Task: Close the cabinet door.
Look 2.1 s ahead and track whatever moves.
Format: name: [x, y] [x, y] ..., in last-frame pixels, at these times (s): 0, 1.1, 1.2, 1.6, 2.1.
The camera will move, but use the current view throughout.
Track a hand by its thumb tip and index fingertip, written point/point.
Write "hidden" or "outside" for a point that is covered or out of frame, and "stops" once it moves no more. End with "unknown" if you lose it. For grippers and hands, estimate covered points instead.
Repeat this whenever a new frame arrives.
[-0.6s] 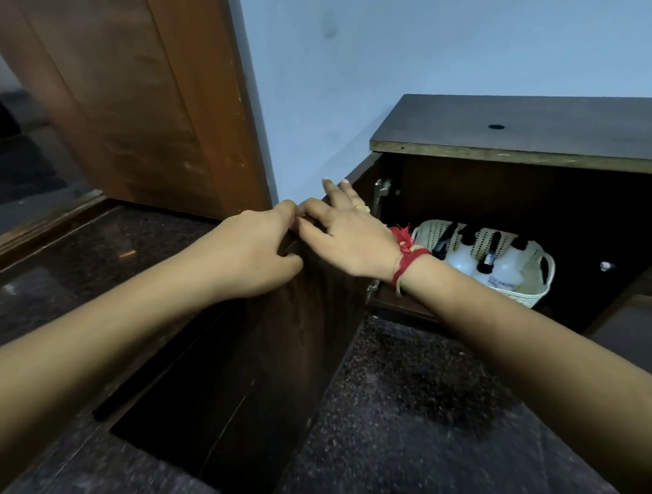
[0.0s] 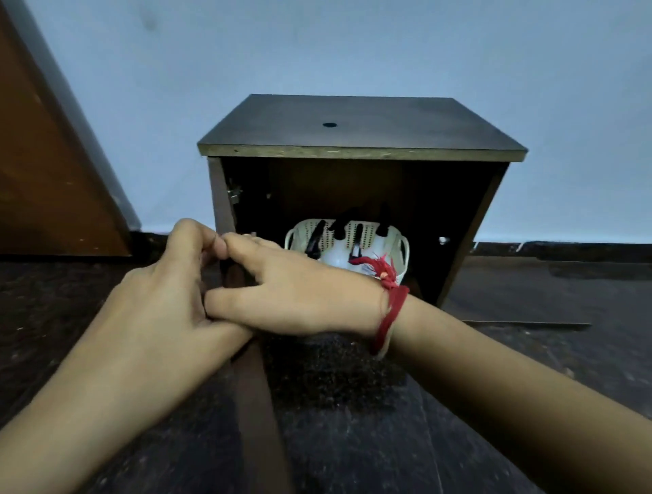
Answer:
dark brown wooden cabinet door: [248, 356] [395, 293] [386, 281] [367, 250] [359, 236]
left hand: [252, 316]/[228, 257] [452, 253]/[406, 223] [435, 259]/[411, 208] [417, 239]/[415, 176] [384, 230]/[402, 171]
right hand: [197, 301]/[192, 261] [478, 276]/[506, 284] [486, 261]/[517, 269] [492, 210]/[510, 194] [477, 194]/[506, 173]

